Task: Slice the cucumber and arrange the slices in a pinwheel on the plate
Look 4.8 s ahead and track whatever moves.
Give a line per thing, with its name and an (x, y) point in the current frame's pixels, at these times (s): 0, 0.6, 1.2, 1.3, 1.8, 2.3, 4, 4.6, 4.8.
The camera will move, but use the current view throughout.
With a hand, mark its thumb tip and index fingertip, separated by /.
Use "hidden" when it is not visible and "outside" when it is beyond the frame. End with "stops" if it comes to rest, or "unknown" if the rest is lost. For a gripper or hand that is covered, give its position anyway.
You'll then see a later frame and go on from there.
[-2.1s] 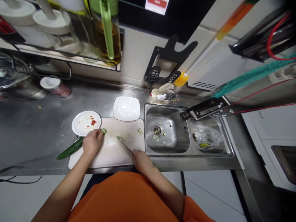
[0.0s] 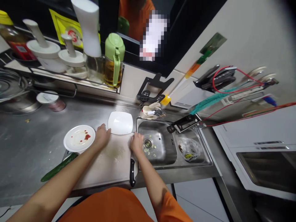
square white plate: (120, 123) (120, 126) (119, 142) stops
left hand: (109, 129)/(105, 126) (109, 130)/(108, 132) (107, 149)/(106, 151) (106, 149)/(105, 151) (106, 149)/(105, 150) (96, 147)/(99, 142) (117, 140)/(116, 142) (119, 139)/(117, 139) (119, 137)/(118, 136)
right hand: (134, 137)/(134, 133) (134, 132)/(132, 130) (134, 149)/(132, 147) (134, 149)/(132, 147) (132, 149)/(133, 147) (131, 149)/(133, 146) (118, 142)/(119, 143) (120, 142)/(119, 143) (120, 140)/(119, 143)

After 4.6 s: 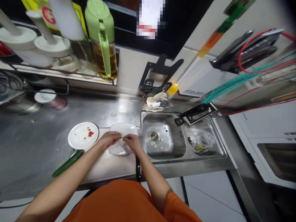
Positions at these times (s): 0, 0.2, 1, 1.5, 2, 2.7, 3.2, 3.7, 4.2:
thin cucumber slice: (122, 137) (122, 136) (123, 128) stops
thin cucumber slice: hidden hidden hidden hidden hidden hidden hidden (104, 144) (117, 145)
left hand: (123, 135)/(120, 135) (123, 133)/(121, 132) (122, 125)/(122, 126) (122, 126)/(122, 126) (122, 125)/(122, 126) (97, 139)/(97, 136) (100, 143)/(99, 141) (102, 144)/(101, 145) (116, 143)/(115, 142)
right hand: (123, 138)/(123, 139) (124, 136)/(123, 139) (126, 129)/(127, 130) (126, 132)/(125, 131) (125, 135)/(124, 130) (127, 144)/(126, 140) (125, 150)/(124, 149) (123, 149)/(121, 148) (118, 142)/(117, 142)

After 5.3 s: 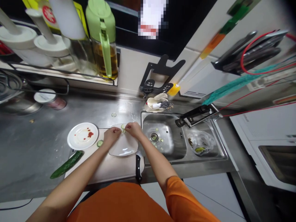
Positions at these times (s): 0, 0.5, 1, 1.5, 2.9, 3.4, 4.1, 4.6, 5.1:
thin cucumber slice: hidden hidden hidden hidden (101, 143) (105, 148) (119, 147) (128, 143) (133, 138)
left hand: (121, 131)/(120, 131) (120, 129)/(120, 128) (120, 129)/(120, 128) (120, 130)/(119, 128) (99, 144)/(100, 141) (105, 146)/(104, 146) (121, 143)/(122, 146) (127, 143)/(126, 141) (130, 140)/(130, 141)
right hand: (127, 129)/(125, 129) (127, 126)/(124, 127) (127, 126)/(125, 127) (126, 125)/(126, 126) (125, 151)/(123, 152) (120, 149)/(118, 149) (121, 145)/(120, 146) (132, 142)/(131, 143) (136, 136)/(134, 137)

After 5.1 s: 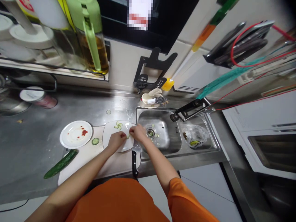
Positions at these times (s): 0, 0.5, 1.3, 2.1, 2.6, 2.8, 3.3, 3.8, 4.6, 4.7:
thin cucumber slice: hidden hidden hidden hidden (96, 140) (96, 140) (101, 142) (118, 140) (129, 136) (130, 136)
left hand: (125, 136)/(126, 137) (125, 136)/(125, 135) (126, 136)/(127, 137) (113, 137)/(114, 135) (94, 141)/(95, 140) (94, 141)/(95, 138) (98, 143)/(98, 143) (117, 138)/(115, 139) (128, 134)/(127, 134) (127, 133)/(127, 134)
right hand: (132, 132)/(130, 133) (131, 131)/(130, 132) (132, 140)/(131, 134) (130, 141)/(130, 135) (125, 145)/(124, 142) (124, 146)/(123, 144) (117, 146)/(116, 145) (121, 140)/(119, 140) (132, 138)/(131, 140) (132, 137)/(131, 140)

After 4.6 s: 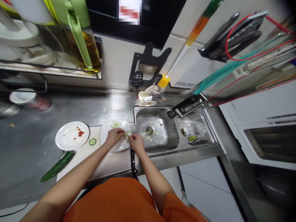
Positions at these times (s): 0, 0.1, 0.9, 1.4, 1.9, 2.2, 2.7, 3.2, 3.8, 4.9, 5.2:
thin cucumber slice: hidden hidden hidden hidden hidden hidden hidden (93, 141) (102, 145) (116, 145) (115, 146)
left hand: (125, 133)/(124, 133) (125, 132)/(125, 132) (125, 131)/(126, 131) (125, 130)/(126, 131) (125, 131)/(125, 132) (125, 130)/(125, 132) (93, 139)/(94, 136) (91, 142)/(93, 139) (100, 144)/(100, 145) (114, 140)/(114, 141) (113, 142)/(115, 143)
right hand: (130, 136)/(129, 139) (130, 136)/(129, 138) (130, 135)/(129, 137) (130, 135)/(130, 136) (130, 135)/(130, 136) (131, 136)/(131, 137) (127, 143)/(128, 145) (121, 147)/(122, 150) (107, 145)/(106, 143) (119, 145)/(118, 144) (119, 146)/(118, 145)

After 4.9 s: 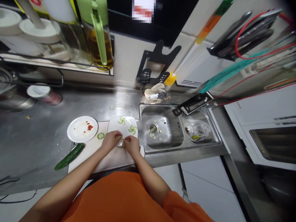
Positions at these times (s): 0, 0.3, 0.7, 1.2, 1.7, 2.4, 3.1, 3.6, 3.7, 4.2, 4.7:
thin cucumber slice: hidden hidden hidden hidden hidden (102, 135) (103, 135) (109, 136) (105, 135) stops
left hand: (121, 135)/(121, 136) (121, 137)/(122, 138) (121, 137)/(121, 138) (121, 137)/(121, 138) (122, 137)/(121, 138) (101, 136)/(100, 134) (101, 136)/(101, 137) (107, 134)/(107, 135) (104, 134)/(104, 135) (101, 134)/(102, 132) (101, 137)/(101, 138)
right hand: (126, 140)/(125, 139) (126, 141)/(125, 140) (126, 140)/(125, 141) (125, 146)/(123, 145) (125, 146)/(123, 146) (126, 146)/(124, 146) (123, 144)/(121, 144) (114, 134)/(114, 131) (114, 134)/(113, 132) (112, 136)/(110, 134) (109, 136)/(108, 135)

